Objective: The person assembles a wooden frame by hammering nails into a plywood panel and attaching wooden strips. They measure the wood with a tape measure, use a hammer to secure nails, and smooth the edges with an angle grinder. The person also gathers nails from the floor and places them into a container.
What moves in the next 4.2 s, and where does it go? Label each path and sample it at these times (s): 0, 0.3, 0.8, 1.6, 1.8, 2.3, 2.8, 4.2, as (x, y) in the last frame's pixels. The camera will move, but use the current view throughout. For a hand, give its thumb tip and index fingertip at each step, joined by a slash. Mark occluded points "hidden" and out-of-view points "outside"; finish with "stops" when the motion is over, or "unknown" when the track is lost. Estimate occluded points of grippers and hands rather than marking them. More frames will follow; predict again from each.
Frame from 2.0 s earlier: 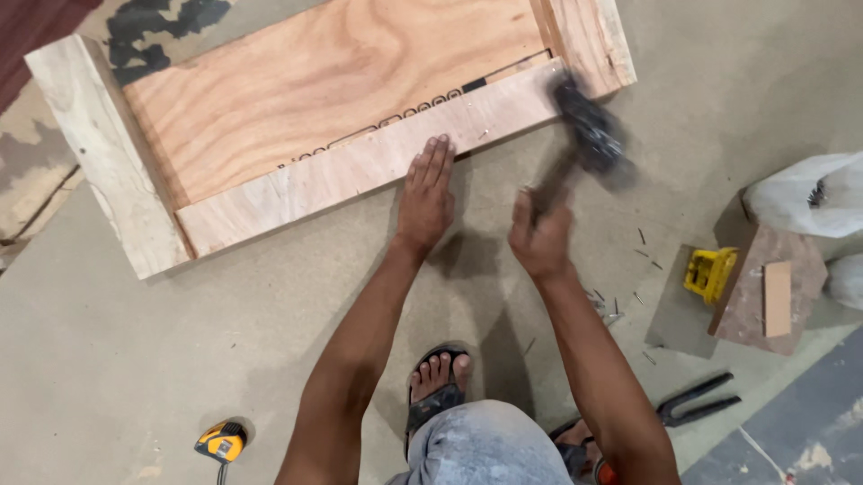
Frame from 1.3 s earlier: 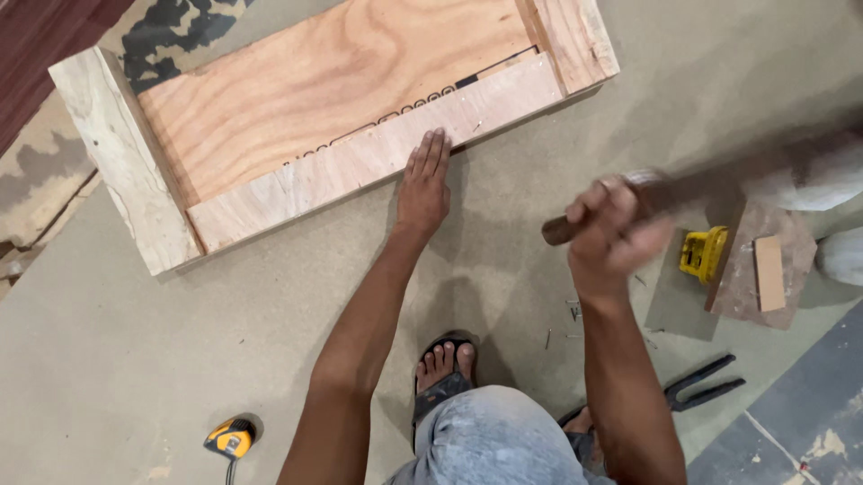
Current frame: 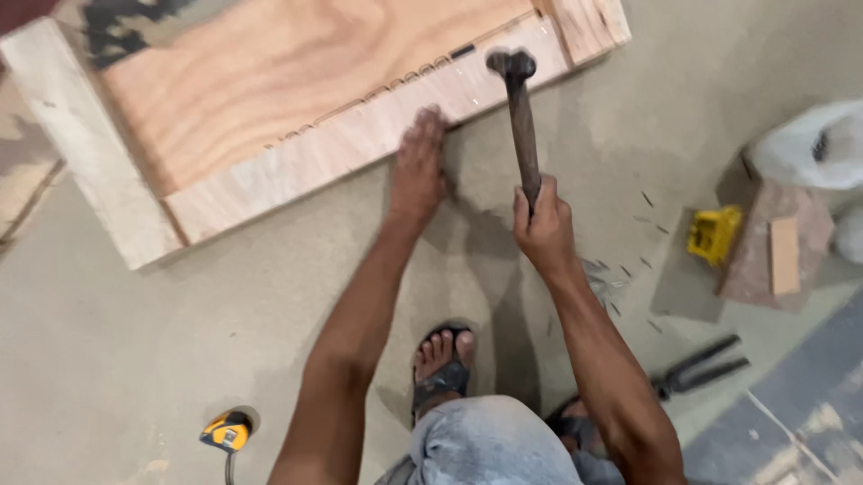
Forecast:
ball-peen hammer with wooden handle: (522, 128) (498, 148) (528, 161) (604, 164) stops
left hand: (430, 173)/(434, 118) (428, 166)/(439, 117) (424, 170)/(435, 123) (493, 114)/(488, 74) (523, 104)/(506, 42) (508, 111)/(485, 53) (420, 146)/(424, 102) (423, 150)/(426, 111)
right hand: (515, 196)/(527, 191) (508, 196)/(519, 191) (505, 192)/(508, 191) (506, 171)/(526, 135) (506, 178)/(548, 146) (521, 169)/(560, 136) (538, 133)/(548, 70) (484, 29)/(468, 36)

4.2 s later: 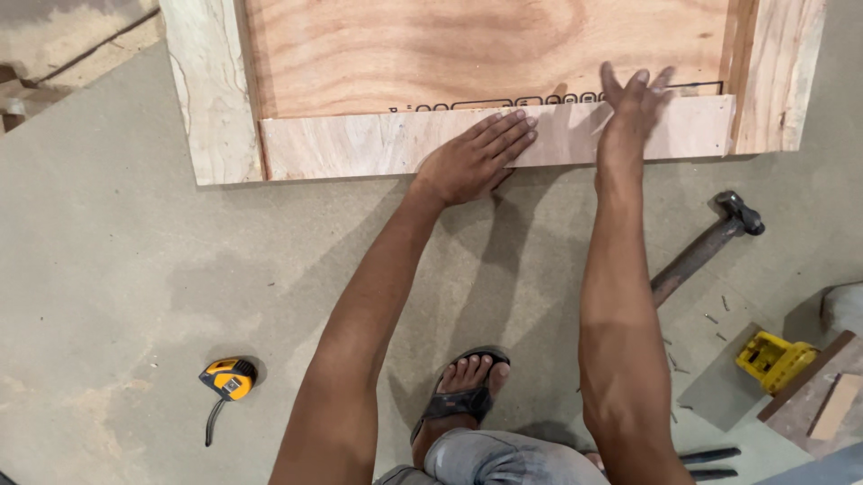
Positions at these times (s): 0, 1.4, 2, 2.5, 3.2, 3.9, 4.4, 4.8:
left hand: (510, 169)/(533, 130) (513, 173)/(533, 127) (510, 175)/(528, 130) (509, 174)/(530, 127) (596, 246)/(633, 196) (607, 265)/(651, 237) (614, 246)/(640, 227) (667, 317)/(679, 291)
right hand: (643, 74)/(603, 68) (587, 116)/(585, 89) (561, 84)/(604, 59) (570, 122)/(573, 89) (593, 257)/(630, 206) (614, 281)/(625, 247) (615, 284)/(612, 258) (786, 268)/(744, 225)

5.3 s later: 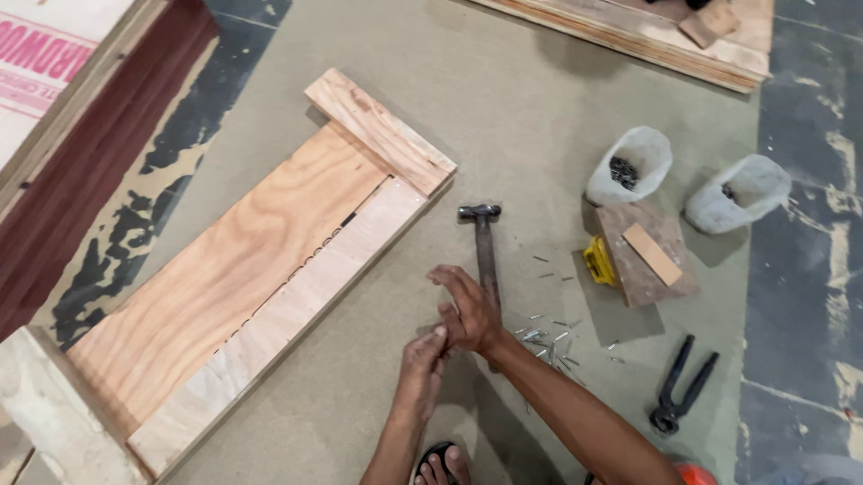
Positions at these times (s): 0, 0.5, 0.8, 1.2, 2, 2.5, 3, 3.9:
left hand: (441, 331)/(456, 337) (397, 333)/(410, 357) (413, 343)/(418, 370) (399, 340)/(414, 359) (433, 350)/(446, 358) (472, 362)/(462, 391) (503, 399)/(506, 387) (368, 331)/(358, 329)
right hand: (444, 300)/(433, 272) (440, 328)/(423, 292) (433, 323)/(423, 304) (424, 328)/(413, 313) (451, 329)/(432, 324) (533, 286)/(548, 191) (344, 325)/(329, 281) (388, 303)/(374, 304)

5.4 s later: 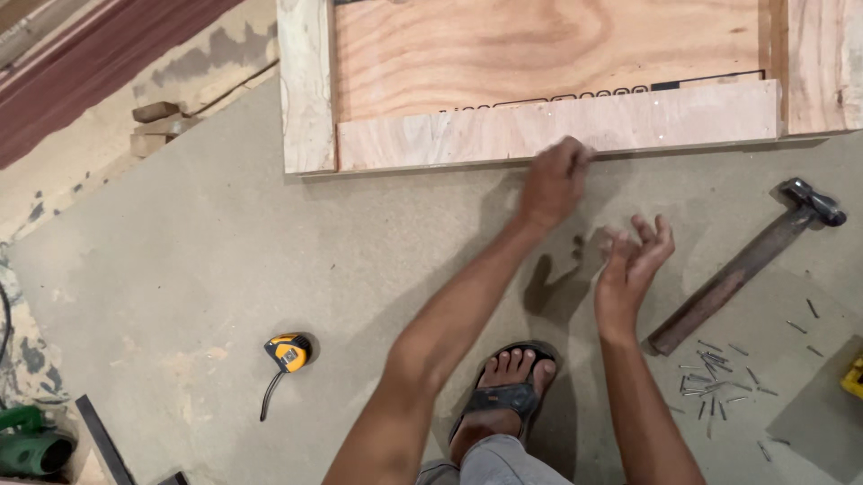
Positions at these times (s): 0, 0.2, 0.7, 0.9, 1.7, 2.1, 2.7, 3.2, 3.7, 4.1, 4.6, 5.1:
left hand: (586, 157)/(578, 157) (521, 121)/(514, 128) (516, 83)/(496, 50) (521, 91)/(492, 60) (494, 132)/(476, 97) (461, 152)/(438, 120) (455, 152)/(433, 127) (450, 148)/(428, 123) (460, 148)/(436, 126) (462, 147)/(442, 125) (453, 176)/(434, 149) (391, 152)/(358, 122)
right hand: (626, 238)/(656, 219) (635, 177)/(677, 157) (644, 66)/(688, 33) (635, 57)/(673, 23) (667, 63)/(717, 32) (725, 86)/(793, 81) (754, 93)/(766, 72) (743, 90)/(742, 65) (690, 70)/(690, 81) (638, 107)/(668, 117) (520, 170)/(529, 182) (500, 154)/(500, 172)

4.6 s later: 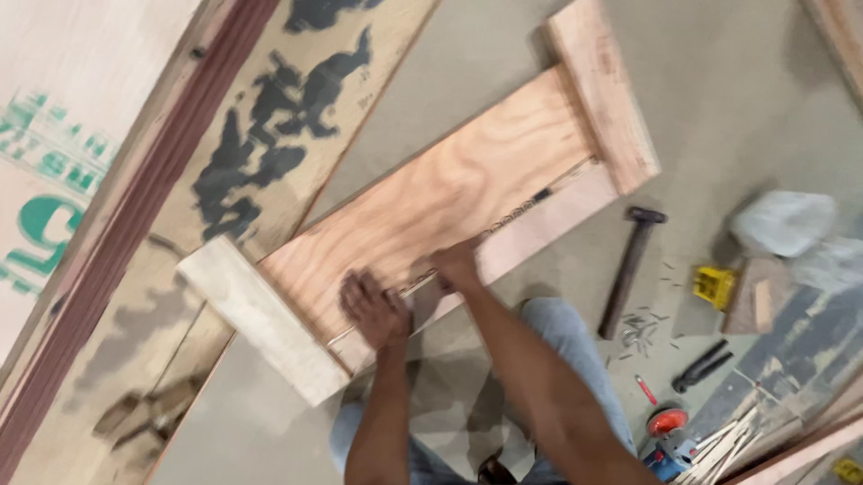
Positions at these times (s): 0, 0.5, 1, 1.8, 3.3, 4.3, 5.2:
left hand: (390, 290)/(363, 273) (349, 324)/(312, 318) (402, 299)/(377, 277) (412, 267)/(377, 246) (464, 251)/(448, 213) (465, 247)/(457, 212) (411, 297)/(440, 277)
right hand: (433, 249)/(441, 251) (426, 267)/(429, 276) (452, 221)/(444, 226) (511, 201)/(528, 174) (498, 213)/(517, 182) (503, 201)/(517, 175) (389, 251)/(367, 240)

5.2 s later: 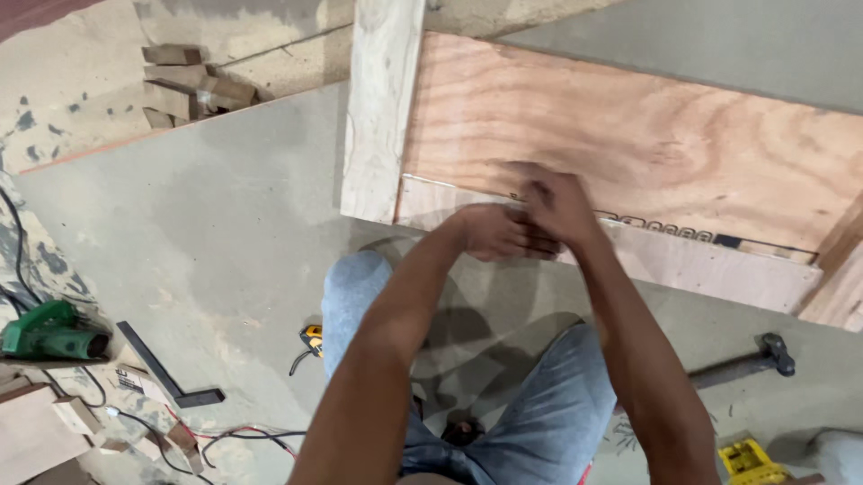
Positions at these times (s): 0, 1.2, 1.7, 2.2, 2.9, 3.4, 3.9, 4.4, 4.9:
left hand: (512, 254)/(552, 257) (525, 258)/(554, 254) (513, 272)/(549, 272) (541, 287)/(578, 288) (536, 285)/(569, 281) (525, 262)/(563, 251) (565, 262)/(560, 257) (557, 250)/(559, 247) (563, 241)/(562, 214)
right hand: (531, 194)/(519, 172) (447, 200)/(406, 188) (525, 229)/(480, 214) (689, 293)/(652, 266) (705, 285)/(686, 264) (657, 266)/(702, 244) (700, 112)/(694, 61) (589, 252)/(588, 243) (576, 254)/(579, 248)

